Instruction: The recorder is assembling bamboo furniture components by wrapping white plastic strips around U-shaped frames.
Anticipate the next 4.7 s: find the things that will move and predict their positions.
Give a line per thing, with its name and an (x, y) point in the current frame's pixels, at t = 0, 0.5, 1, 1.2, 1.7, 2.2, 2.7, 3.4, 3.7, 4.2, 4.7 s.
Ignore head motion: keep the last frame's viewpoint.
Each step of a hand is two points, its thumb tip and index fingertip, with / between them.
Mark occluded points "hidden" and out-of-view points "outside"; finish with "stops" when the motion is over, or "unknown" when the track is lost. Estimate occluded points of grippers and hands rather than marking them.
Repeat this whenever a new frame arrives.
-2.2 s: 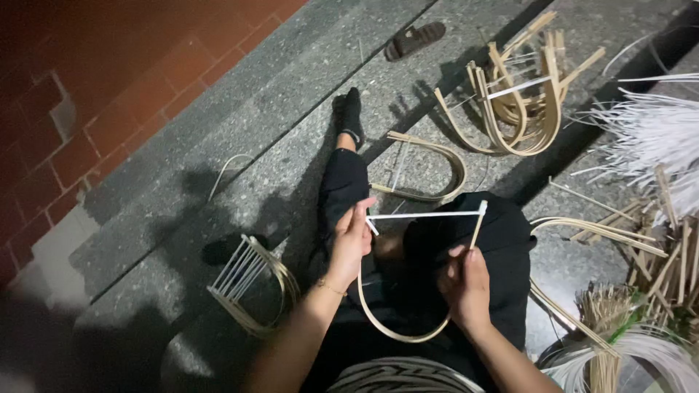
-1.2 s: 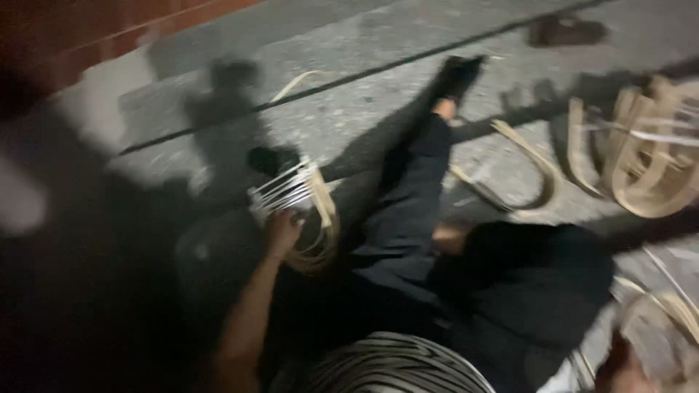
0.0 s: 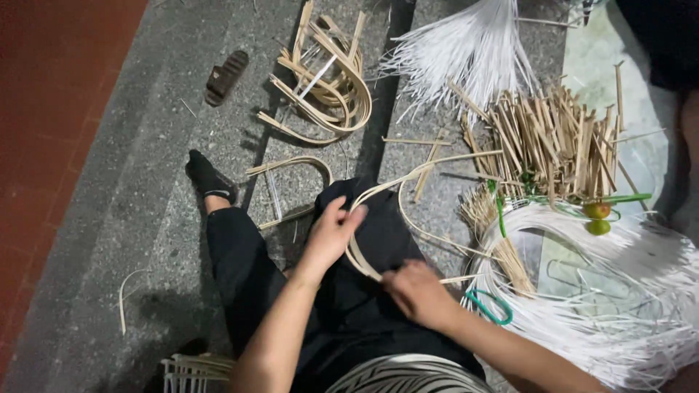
U-shaped bamboo strip: (354, 246) (241, 314) (262, 293) (270, 286) (223, 300) (223, 347) outside outside outside outside outside
short bamboo stick with hooked ends: hidden hidden hidden hidden hidden hidden (532, 118) (320, 250) (313, 273) (311, 298) (298, 315)
left hand: (360, 211)/(342, 198) (227, 215)/(232, 207) (260, 318)/(248, 294) (263, 299)/(252, 302) (220, 310)/(223, 289) (202, 302)/(202, 288) (182, 302)/(182, 281) (162, 306)/(159, 284) (230, 303)/(224, 279) (247, 299)/(241, 273) (271, 290)/(276, 282)
right hand: (392, 290)/(388, 276) (426, 272)/(429, 263) (494, 154)/(494, 147) (503, 144)/(504, 141) (488, 134)/(493, 139) (496, 143)/(506, 145) (525, 103)/(523, 103) (314, 260)/(310, 262) (310, 283)/(311, 284) (310, 314)/(312, 309) (300, 328)/(305, 316)

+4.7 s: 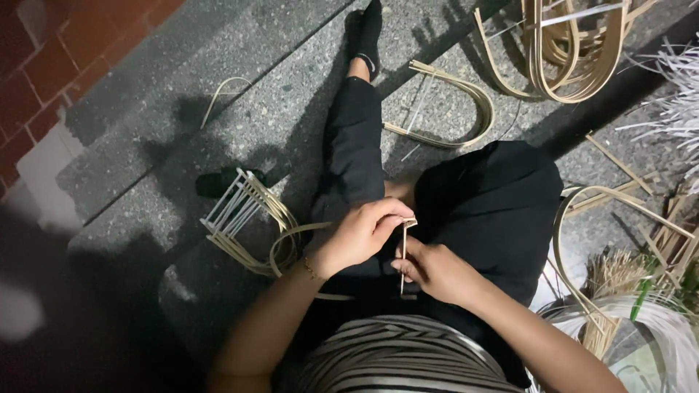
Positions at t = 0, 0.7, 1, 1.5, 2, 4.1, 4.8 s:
U-shaped bamboo strip: (322, 296) (291, 231) (291, 232) (303, 226) (341, 219) (294, 245) (284, 244)
white plastic strip: hidden hidden hidden hidden hidden (547, 181) (456, 177)
left hand: (401, 217)/(409, 214) (412, 223)/(413, 220) (411, 222)/(411, 218) (416, 235)/(419, 222) (408, 221)/(410, 211) (415, 215)/(414, 209) (416, 215)/(412, 212)
right hand: (394, 266)/(403, 259) (392, 260)/(404, 256) (392, 261)/(402, 253) (398, 261)/(406, 258) (625, 329)/(625, 326) unknown

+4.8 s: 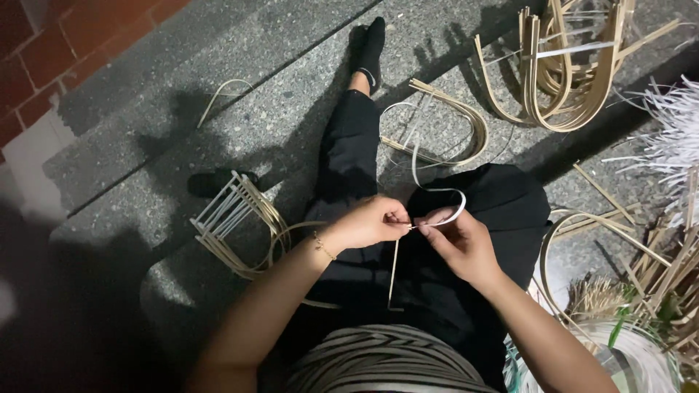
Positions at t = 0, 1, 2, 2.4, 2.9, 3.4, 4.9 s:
U-shaped bamboo strip: (273, 249) (271, 254) (281, 252) (277, 256) (304, 299) (278, 256) (272, 262)
short bamboo stick with hooked ends: (393, 269) (397, 273) (404, 277) (400, 285) (399, 271) (407, 275) (395, 272)
white plastic strip: (450, 196) (426, 177) (433, 193) (400, 202) (412, 195) (425, 223) (432, 226)
left hand: (408, 231)/(404, 227) (408, 237)/(411, 233) (423, 245)/(415, 237) (416, 257)/(415, 251) (404, 234)/(407, 229) (415, 248)/(417, 243) (396, 232)/(396, 231)
right hand: (426, 231)/(429, 223) (417, 224)/(415, 220) (427, 240)/(419, 223) (406, 222)/(407, 226) (412, 263)/(411, 251) (419, 225)/(426, 225) (404, 281)/(403, 273)

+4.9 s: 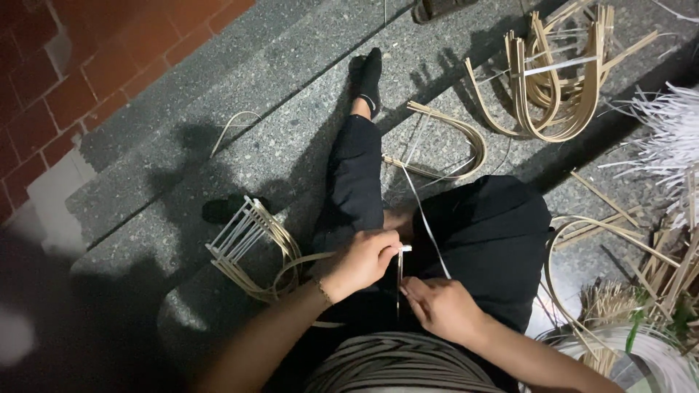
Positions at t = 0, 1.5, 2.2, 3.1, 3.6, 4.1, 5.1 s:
U-shaped bamboo strip: (278, 282) (309, 318) (273, 280) (278, 273) (281, 277) (330, 321) (313, 330)
short bamboo stick with hooked ends: (399, 285) (395, 279) (397, 286) (395, 285) (400, 289) (408, 263) (421, 265)
white plastic strip: (431, 238) (521, 217) (452, 180) (407, 266) (489, 216) (484, 201) (460, 273)
left hand: (396, 246)/(396, 245) (392, 248)/(387, 249) (397, 263)/(396, 261) (388, 254)/(391, 249) (405, 262)/(401, 253) (387, 223)/(390, 227) (378, 244)/(384, 242)
right hand: (408, 294)/(407, 286) (645, 231)/(643, 220) (395, 235)/(391, 239) (398, 235)/(400, 260) (582, 204)/(577, 204) (501, 290)/(475, 277) (378, 295)/(381, 290)

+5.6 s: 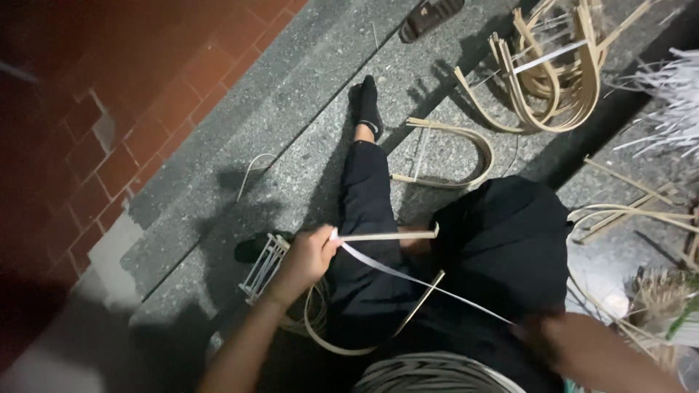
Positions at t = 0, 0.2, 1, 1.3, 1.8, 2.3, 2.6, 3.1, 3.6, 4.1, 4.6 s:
U-shaped bamboo strip: (336, 349) (347, 339) (337, 350) (344, 343) (336, 354) (336, 352) (341, 354) (330, 351) (331, 351) (366, 341) (338, 348)
short bamboo stick with hooked ends: (387, 236) (424, 290) (404, 272) (434, 313) (438, 303) (426, 290) (442, 295) (429, 274) (380, 229) (448, 338) (448, 315)
white plastic strip: (426, 284) (439, 335) (506, 285) (422, 270) (383, 302) (400, 265) (388, 302) (389, 295) (436, 293) (417, 304) (394, 294)
left hand: (344, 237)/(338, 236) (374, 272)/(370, 268) (375, 271)/(368, 270) (374, 290)/(375, 281) (378, 278)/(369, 276) (380, 280)/(372, 280) (383, 275)/(375, 278) (374, 273)/(371, 270) (350, 236)/(343, 238) (397, 312)/(397, 294) (392, 295)/(388, 292)
right hand: (523, 336)/(513, 327) (472, 258)/(460, 248) (402, 303)/(400, 297) (396, 258)/(396, 267) (388, 307)/(382, 318) (413, 259)/(419, 269) (391, 312)/(388, 324) (410, 318)/(400, 313) (545, 363)/(512, 337) (412, 281)/(404, 282) (409, 297)/(405, 305)

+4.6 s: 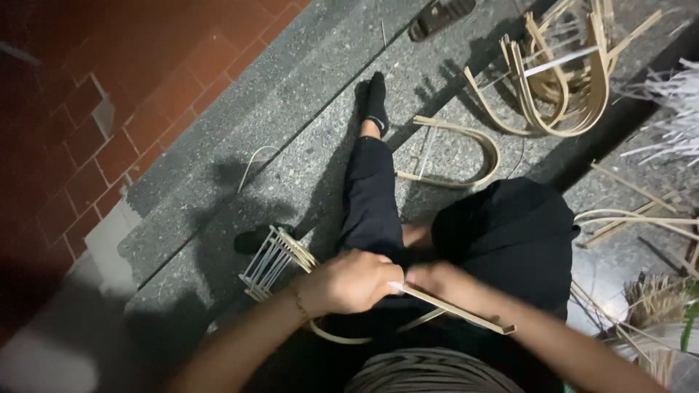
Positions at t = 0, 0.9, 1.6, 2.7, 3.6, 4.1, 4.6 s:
short bamboo stick with hooked ends: (453, 309) (442, 278) (442, 304) (446, 285) (435, 282) (445, 288) (448, 300)
white plastic strip: (398, 287) (397, 309) (408, 260) (405, 305) (398, 304) (405, 303) (428, 256)
left hand: (397, 288)/(392, 284) (389, 270)/(382, 271) (395, 292)/(388, 287) (393, 279)/(386, 280) (389, 276)/(380, 275) (397, 279)/(387, 279) (403, 294)/(390, 287)
right hand: (412, 290)/(408, 298) (409, 326)/(403, 329) (423, 258)/(421, 261) (418, 323)/(414, 328) (418, 323)/(402, 318) (415, 318)/(403, 321) (442, 251)/(442, 244)

